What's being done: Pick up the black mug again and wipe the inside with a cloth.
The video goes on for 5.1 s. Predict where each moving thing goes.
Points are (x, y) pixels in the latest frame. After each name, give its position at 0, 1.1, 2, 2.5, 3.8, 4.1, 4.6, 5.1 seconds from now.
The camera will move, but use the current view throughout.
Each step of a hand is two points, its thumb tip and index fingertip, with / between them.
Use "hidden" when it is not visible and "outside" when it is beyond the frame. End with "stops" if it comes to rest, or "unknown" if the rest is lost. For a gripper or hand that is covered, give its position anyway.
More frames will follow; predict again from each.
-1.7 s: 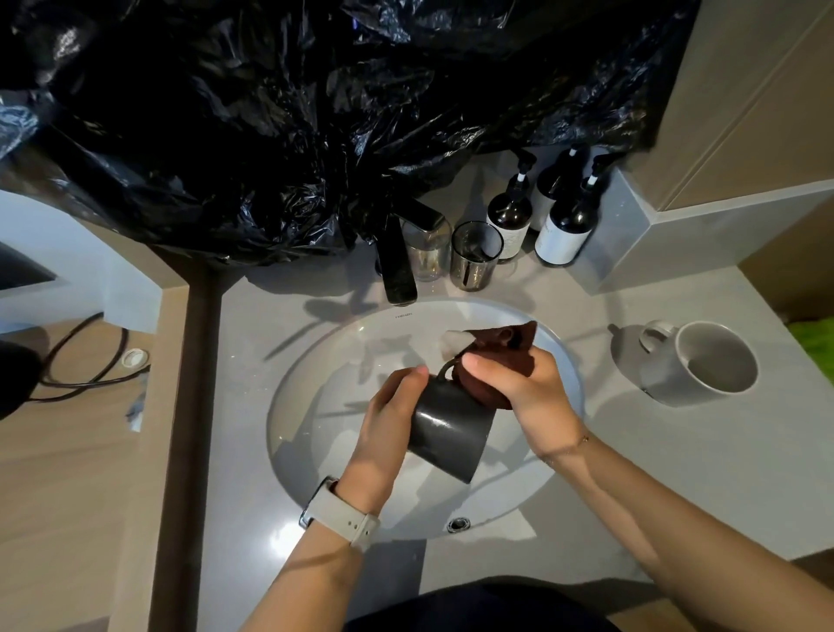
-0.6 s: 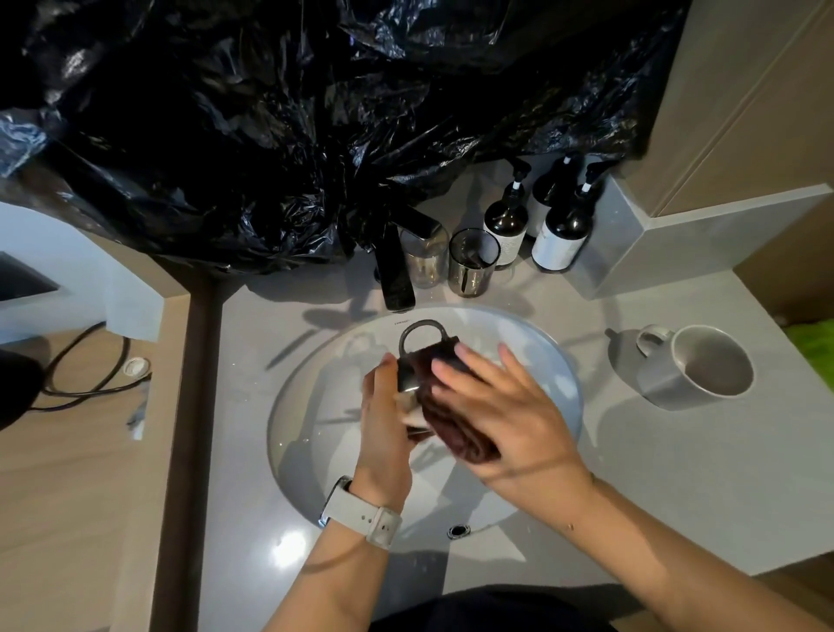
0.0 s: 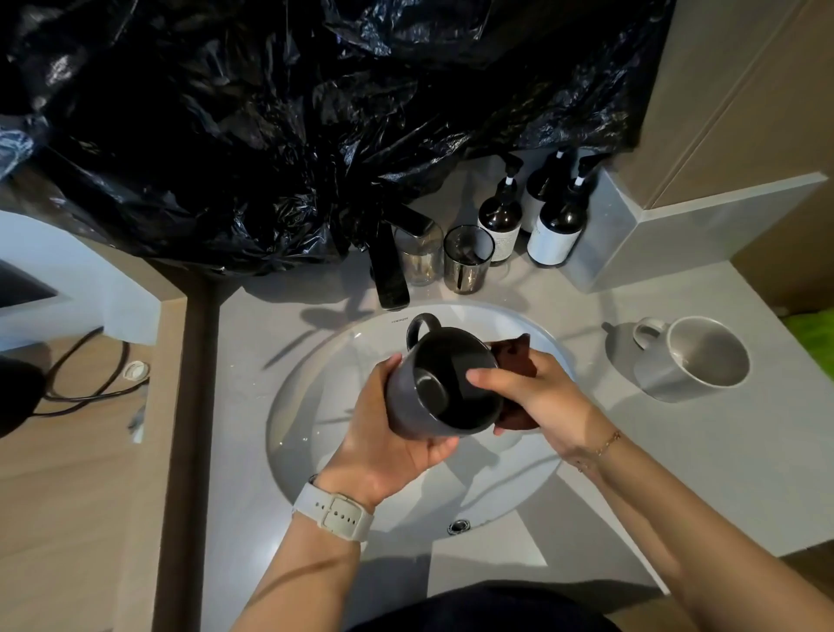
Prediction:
black mug: (443, 386) (416, 390) (423, 394) (414, 393) (413, 382) (442, 392) (632, 428) (698, 438)
brown cloth: (513, 378) (462, 370) (482, 364) (445, 432) (507, 417) (526, 433) (687, 504) (753, 495)
left hand: (413, 356)/(454, 371) (378, 346)/(428, 350) (366, 363)/(414, 358) (391, 359)/(422, 369) (443, 404)/(371, 320) (472, 433)/(418, 326) (471, 434)/(477, 404) (463, 443)/(473, 424)
right hand: (464, 372)/(467, 373) (442, 374)/(430, 345) (456, 333)/(442, 330) (427, 435)/(415, 398) (476, 352)/(484, 400) (473, 385)/(509, 407) (661, 443)/(670, 475) (738, 448)/(752, 486)

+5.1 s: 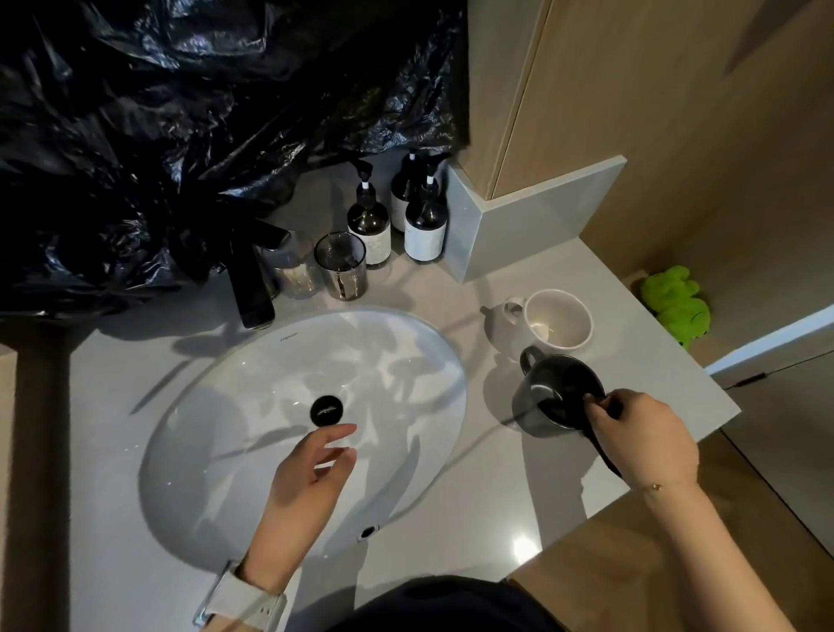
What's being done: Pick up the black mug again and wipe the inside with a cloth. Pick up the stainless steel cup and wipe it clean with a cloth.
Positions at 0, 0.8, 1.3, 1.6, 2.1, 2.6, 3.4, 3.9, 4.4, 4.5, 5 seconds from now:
brown cloth: (603, 437) (418, 360) (435, 358) (437, 364) (383, 418) (419, 430) (335, 387) (337, 362) (334, 398) (341, 392) (358, 375)
smoky metallic-looking cup: (341, 266) (341, 266) (343, 262) (346, 294) (301, 393) (232, 374) (286, 406) (274, 400) (280, 413) (280, 411) (289, 417)
left hand: (350, 448)/(358, 427) (361, 316)/(321, 296) (372, 263)/(319, 275) (379, 304)/(334, 293) (323, 418)/(285, 370) (270, 367)/(242, 366) (270, 377)/(300, 396) (270, 385)/(274, 388) (264, 390)/(299, 405) (259, 390)/(292, 404) (262, 398)/(297, 410)
right hand: (589, 398)/(602, 429) (390, 351)/(402, 351) (414, 348)/(417, 349) (422, 343)/(420, 342) (342, 383)/(341, 397) (391, 380)/(389, 413) (316, 448)/(321, 379) (299, 378)/(303, 367) (316, 453)/(312, 378) (320, 433)/(329, 373) (360, 340)/(348, 336)

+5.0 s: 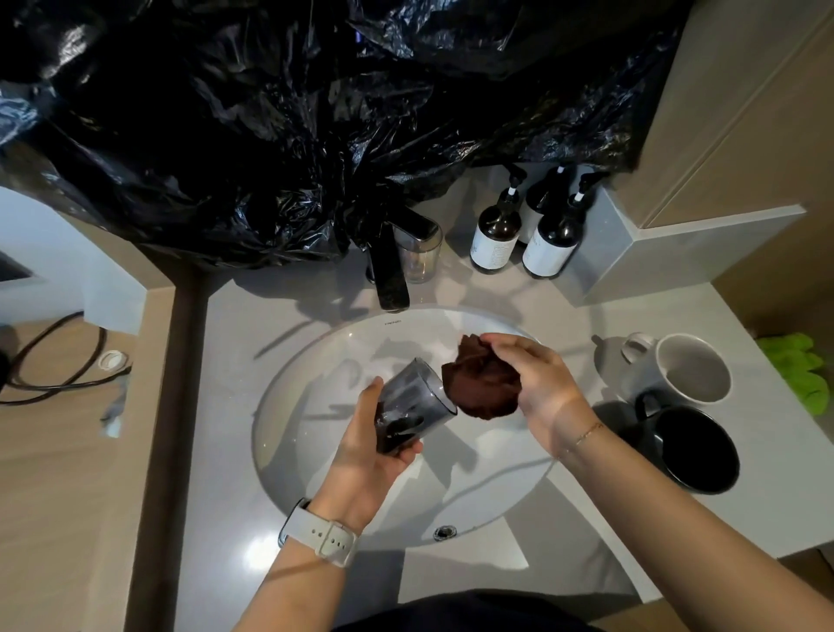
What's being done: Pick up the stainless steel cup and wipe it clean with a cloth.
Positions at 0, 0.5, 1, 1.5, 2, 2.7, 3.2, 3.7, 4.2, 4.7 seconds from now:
brown cloth: (482, 379) (448, 371) (447, 413) (462, 389) (407, 402) (443, 422) (454, 420) (454, 404) (453, 390) (442, 386)
smoky metallic-looking cup: (414, 405) (412, 407) (375, 382) (363, 384) (385, 400) (415, 391) (422, 389) (429, 380) (427, 369) (420, 364)
left hand: (387, 380)/(415, 399) (392, 376)/(423, 388) (357, 358)/(395, 366) (339, 358)/(364, 374) (380, 362)/(412, 367) (385, 339)/(405, 375) (396, 363)/(415, 386) (390, 350)/(429, 377) (386, 339)/(419, 365) (382, 336)/(406, 352)
right hand: (489, 345)/(481, 339) (450, 361)/(456, 351) (475, 399)/(444, 382) (479, 348)/(469, 352) (421, 388)/(422, 382) (450, 424)/(407, 389) (415, 401)/(402, 393) (407, 418)/(417, 405) (408, 410)/(414, 402) (403, 417)/(399, 393)

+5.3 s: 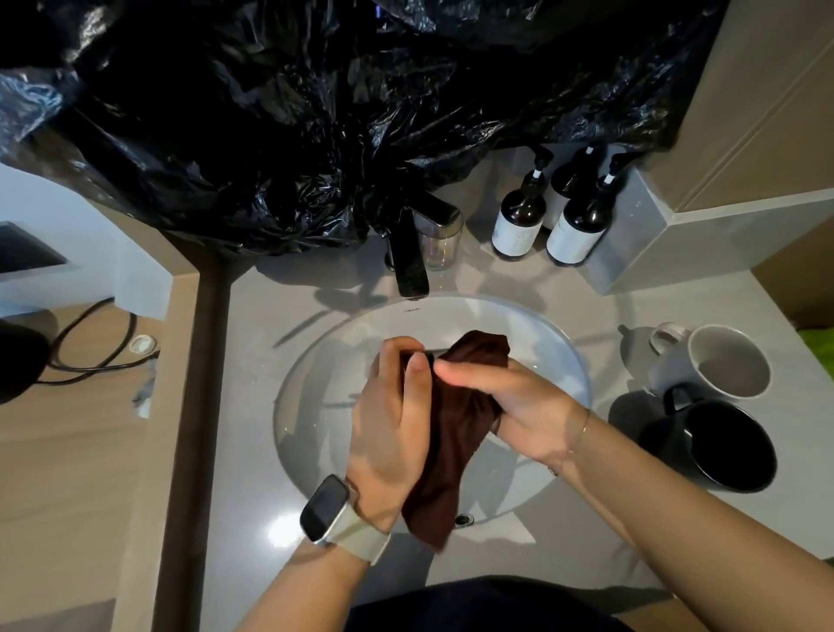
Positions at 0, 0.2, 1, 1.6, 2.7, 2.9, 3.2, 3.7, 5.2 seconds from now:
brown cloth: (456, 424) (470, 382) (467, 408) (460, 388) (453, 377) (457, 392) (480, 333) (439, 384) (480, 381)
smoky metallic-looking cup: (433, 360) (441, 363) (439, 365) (424, 373) (411, 374) (409, 383) (419, 404) (419, 407) (440, 379)
left hand: (415, 355)/(427, 355) (396, 339)/(435, 351) (400, 328)/(438, 357) (402, 346)/(416, 359) (408, 370)/(409, 360) (393, 379)/(395, 367) (377, 380)/(394, 375) (387, 351)/(406, 366) (410, 368)/(443, 380)
right hand: (431, 372)/(422, 380) (427, 417)/(433, 404) (425, 406)/(432, 395) (428, 356)/(429, 376) (444, 318)/(444, 357) (466, 331)/(451, 350) (466, 338)/(453, 315) (417, 375)/(413, 356) (483, 347)/(473, 344)

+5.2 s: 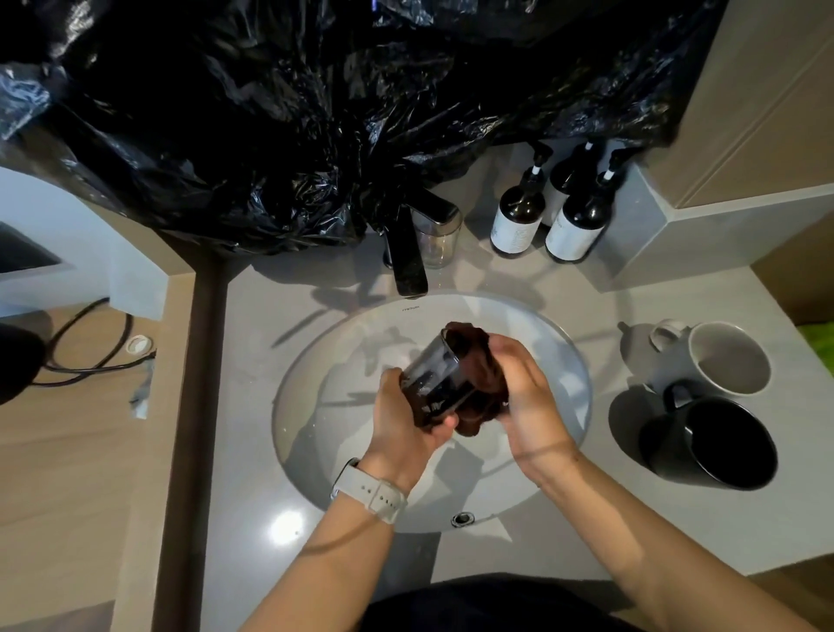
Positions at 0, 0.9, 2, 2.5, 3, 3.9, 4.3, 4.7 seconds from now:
brown cloth: (480, 381) (508, 359) (446, 395) (481, 387) (491, 354) (475, 415) (499, 378) (485, 381)
smoky metallic-looking cup: (439, 378) (452, 400) (396, 381) (431, 365) (440, 379) (418, 369) (455, 357) (435, 376)
left hand: (409, 368)/(442, 379) (479, 373)/(459, 351) (412, 357)/(395, 366) (455, 346)/(419, 345) (415, 340)/(441, 362) (393, 346)/(430, 355) (475, 358)/(445, 359) (434, 330)/(475, 346)
right hand: (482, 346)/(473, 343) (515, 328)/(492, 328) (429, 402)/(429, 376) (478, 346)/(450, 353) (487, 336)/(475, 334) (468, 374)/(454, 381) (507, 328)/(478, 331) (466, 360)/(472, 377)

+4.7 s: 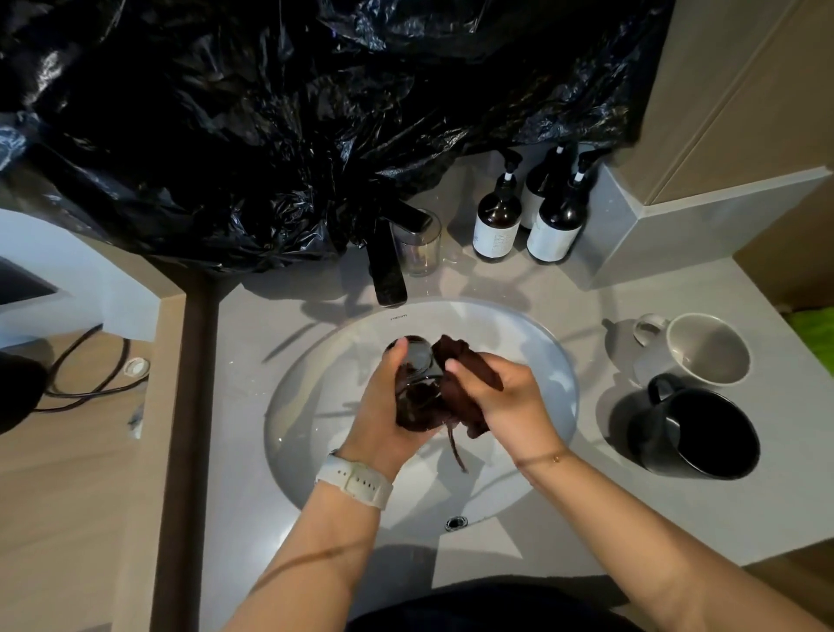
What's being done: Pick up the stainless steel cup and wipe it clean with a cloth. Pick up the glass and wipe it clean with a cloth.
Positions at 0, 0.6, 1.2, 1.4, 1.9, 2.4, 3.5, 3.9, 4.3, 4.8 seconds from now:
brown cloth: (465, 384) (485, 436) (824, 566) outside outside outside (520, 304) (572, 311) (584, 312) (590, 366)
smoky metallic-looking cup: (418, 382) (444, 385) (721, 458) outside (801, 417) (823, 404) (805, 402) stops
clear glass: (418, 244) (418, 244) (418, 244) (418, 244) (418, 244) (418, 244) (421, 240) (420, 244) (432, 261) (460, 409)
left hand: (414, 337)/(454, 350) (414, 350)/(461, 372) (505, 432)/(514, 414) (561, 426)/(572, 409) (669, 420)/(682, 404) (637, 419)/(651, 403) (458, 241)/(390, 257) (448, 240)/(396, 259) (466, 259)/(417, 249) (487, 384)/(475, 402)
right hand: (446, 364)/(452, 381) (462, 388)/(471, 409) (786, 480)/(791, 520) outside outside outside (501, 291)/(504, 291) (552, 295)/(550, 286) (562, 295)/(560, 286) (561, 342)/(563, 341)

